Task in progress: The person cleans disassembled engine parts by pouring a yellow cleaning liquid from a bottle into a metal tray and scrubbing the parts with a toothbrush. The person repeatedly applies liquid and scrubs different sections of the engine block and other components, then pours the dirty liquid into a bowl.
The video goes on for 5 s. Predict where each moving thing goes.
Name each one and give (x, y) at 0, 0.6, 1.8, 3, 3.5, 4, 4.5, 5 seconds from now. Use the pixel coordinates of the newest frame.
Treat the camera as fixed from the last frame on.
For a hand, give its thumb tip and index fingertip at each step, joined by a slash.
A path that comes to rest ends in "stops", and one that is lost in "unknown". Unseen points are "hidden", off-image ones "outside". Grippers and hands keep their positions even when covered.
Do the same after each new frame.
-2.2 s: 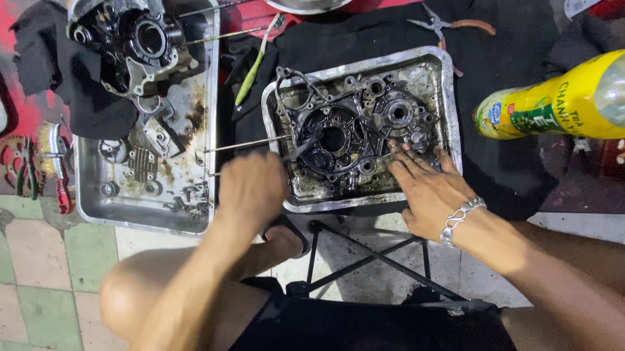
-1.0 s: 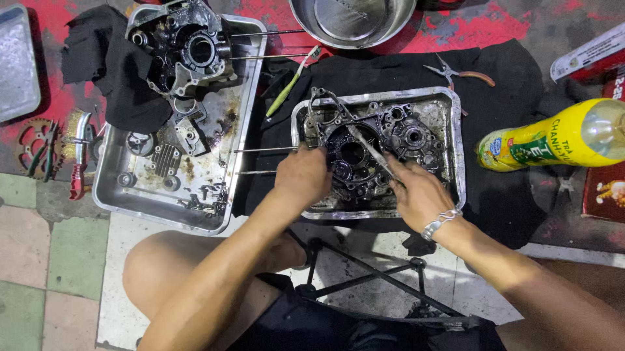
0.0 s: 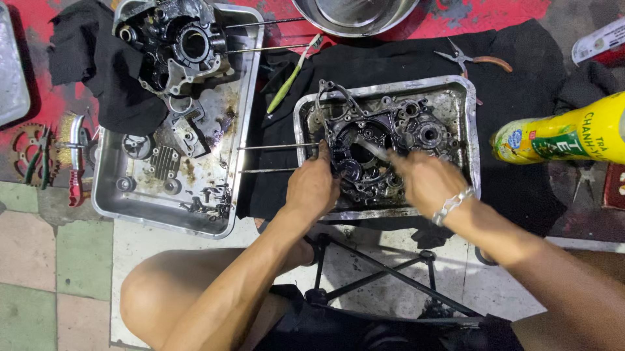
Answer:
dirty grey toothbrush: (385, 156) (377, 169) (380, 154) (403, 165) (416, 170) (411, 167) (406, 164) (426, 222)
right hand: (409, 170)/(388, 151) (406, 180)/(379, 164) (412, 161)/(388, 155) (433, 174)/(414, 164) (449, 182)/(423, 173) (423, 180)/(430, 186) (432, 178)/(415, 169) (437, 248)/(433, 225)

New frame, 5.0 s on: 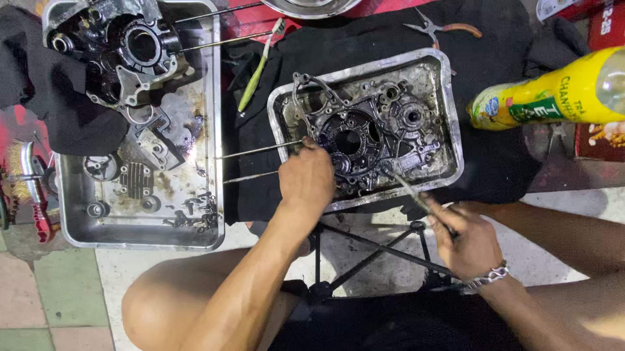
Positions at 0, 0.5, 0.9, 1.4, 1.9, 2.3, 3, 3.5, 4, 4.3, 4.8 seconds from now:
dirty grey toothbrush: (418, 198) (401, 182) (405, 160) (398, 154) (423, 145) (419, 193) (424, 213) (444, 205) (411, 189) (408, 159) (412, 165)
left hand: (319, 164)/(305, 143) (327, 165)/(300, 137) (316, 162)/(303, 133) (315, 164)/(301, 135) (319, 163)/(305, 137) (319, 165)/(307, 133) (321, 159)/(310, 133) (318, 158)/(308, 130) (321, 158)/(312, 138) (323, 162)/(314, 144) (322, 157)/(312, 137)
right hand: (432, 222)/(426, 200) (408, 209)/(407, 187) (399, 172)/(412, 165) (384, 165)/(402, 162) (420, 158)/(430, 158) (419, 204)/(423, 194) (426, 225)/(432, 213) (440, 216)/(443, 206) (418, 201)/(417, 191) (413, 170)/(418, 173) (425, 174)/(427, 168)

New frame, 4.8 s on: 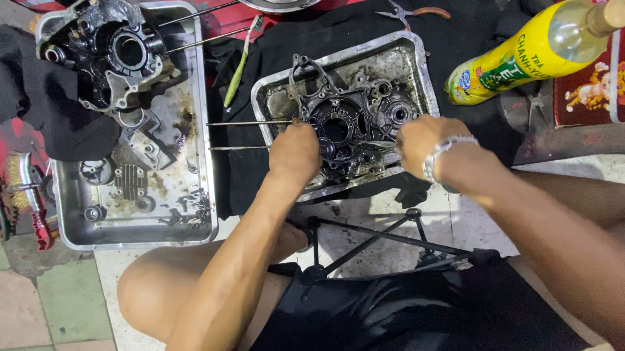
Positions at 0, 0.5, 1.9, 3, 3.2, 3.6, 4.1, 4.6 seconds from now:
dirty grey toothbrush: (389, 144) (425, 122) (438, 147) (458, 134) (466, 142) (486, 160) stops
oily black crankcase half with long studs: (353, 121) (353, 120) (391, 124) (345, 128) (335, 129) (335, 94) (334, 87) (342, 79)
yellow-labelled plastic tea bottle: (517, 60) (517, 60) (517, 60) (517, 60) (517, 60) (544, 29) (517, 137) (509, 130)
left hand: (308, 149)/(297, 131) (316, 156)/(296, 151) (379, 111)/(368, 38) (398, 148)/(406, 109) (376, 143)/(350, 76) (337, 102)/(296, 28) (342, 75)/(301, 2) (326, 50)/outside
right hand: (406, 155)/(409, 151) (430, 132)/(437, 132) (420, 145)/(421, 141) (447, 141)/(460, 134) (445, 121)/(499, 105) (498, 58)/(560, 13) (492, 163)/(501, 119) (489, 149)/(489, 110)

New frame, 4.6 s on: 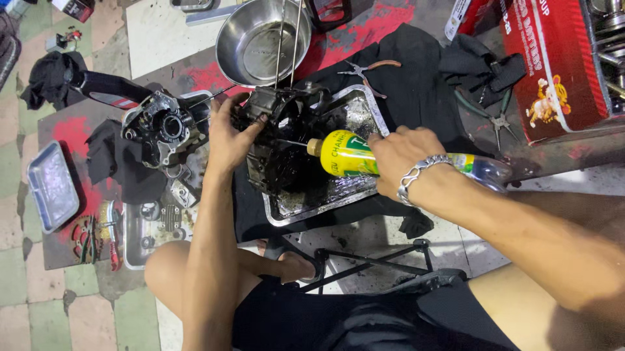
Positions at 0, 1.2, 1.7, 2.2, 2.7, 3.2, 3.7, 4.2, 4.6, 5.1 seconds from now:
yellow-labelled plastic tea bottle: (402, 161) (403, 126) (403, 92) (415, 123) (415, 123) (409, 111) (416, 119) (410, 130) (399, 131) (388, 155)
left hand: (264, 122)/(244, 95) (262, 116)/(242, 94) (262, 118)/(241, 94) (263, 117)/(241, 94) (263, 118)/(242, 93) (262, 118)/(240, 94) (261, 119)/(240, 94) (261, 119)/(239, 93) (276, 130)/(245, 95) (261, 116)/(234, 88)
right hand: (387, 177)/(382, 147) (374, 144)/(371, 124) (358, 96)/(364, 87) (367, 131)/(370, 123) (368, 130)/(372, 121) (363, 112)/(366, 105) (372, 122)/(373, 113) (363, 133)/(367, 130) (362, 140)/(365, 129) (361, 170)/(364, 152)

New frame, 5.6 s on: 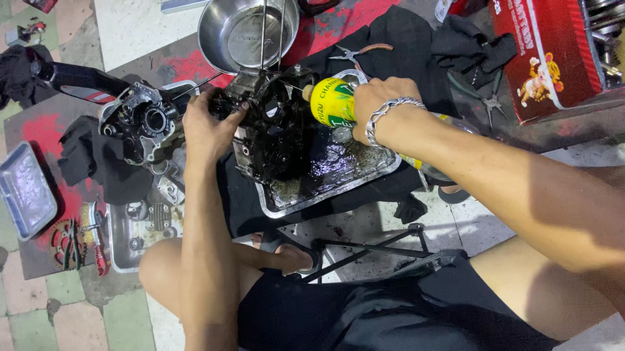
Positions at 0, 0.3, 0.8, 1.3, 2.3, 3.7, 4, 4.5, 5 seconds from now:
oily black crankcase half with long studs: (270, 125) (270, 125) (271, 124) (268, 124) (267, 128) (273, 118) (291, 125) (293, 138) (290, 150)
yellow-labelled plastic tea bottle: (386, 122) (371, 128) (370, 144) (368, 143) (351, 140) (393, 151) (415, 93) (439, 80) (439, 79)
left hand: (245, 107)/(217, 90) (245, 107)/(218, 90) (244, 107)/(216, 87) (245, 108)/(216, 88) (250, 110)/(221, 89) (276, 140)/(218, 94) (277, 149)/(240, 105) (276, 176)/(254, 139) (285, 189)/(264, 161)
right hand: (363, 130)/(372, 105) (356, 135)/(368, 114) (358, 151)/(375, 128) (341, 153)/(371, 121) (332, 154)/(355, 121) (376, 162)/(397, 130) (407, 113)/(430, 76) (413, 104)/(444, 71) (414, 104)/(443, 71)

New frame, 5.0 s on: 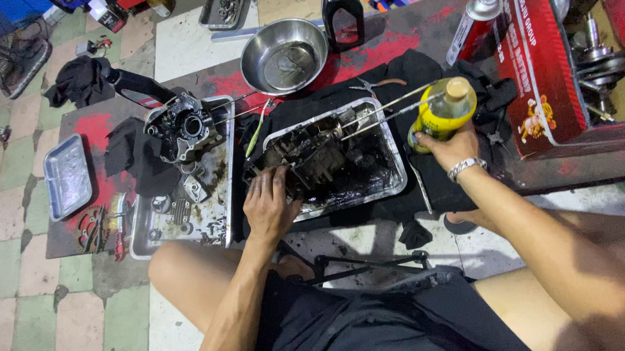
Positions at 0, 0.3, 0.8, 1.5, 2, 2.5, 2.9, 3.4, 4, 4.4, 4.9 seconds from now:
oily black crankcase half with long studs: (306, 159) (298, 161) (293, 162) (295, 143) (298, 146) (308, 149) (309, 149) (311, 150) (306, 154) (302, 157) (307, 170)
left hand: (295, 193)/(283, 165) (287, 194)/(281, 170) (286, 193)/(287, 179) (281, 187)/(245, 164) (277, 171)/(259, 164) (281, 170)/(275, 167) (286, 171)/(276, 159) (283, 169)/(284, 171) (276, 174)/(277, 169) (217, 196)/(210, 191) (154, 187)/(148, 188)
right hand: (417, 137)/(445, 113) (423, 134)/(453, 116) (422, 134)/(452, 110) (418, 161)/(458, 133) (353, 155)/(356, 143) (363, 143)/(361, 146) (363, 147)/(362, 139) (358, 139)/(357, 141) (349, 155)/(353, 146) (342, 158)/(341, 157) (337, 173)/(334, 175)

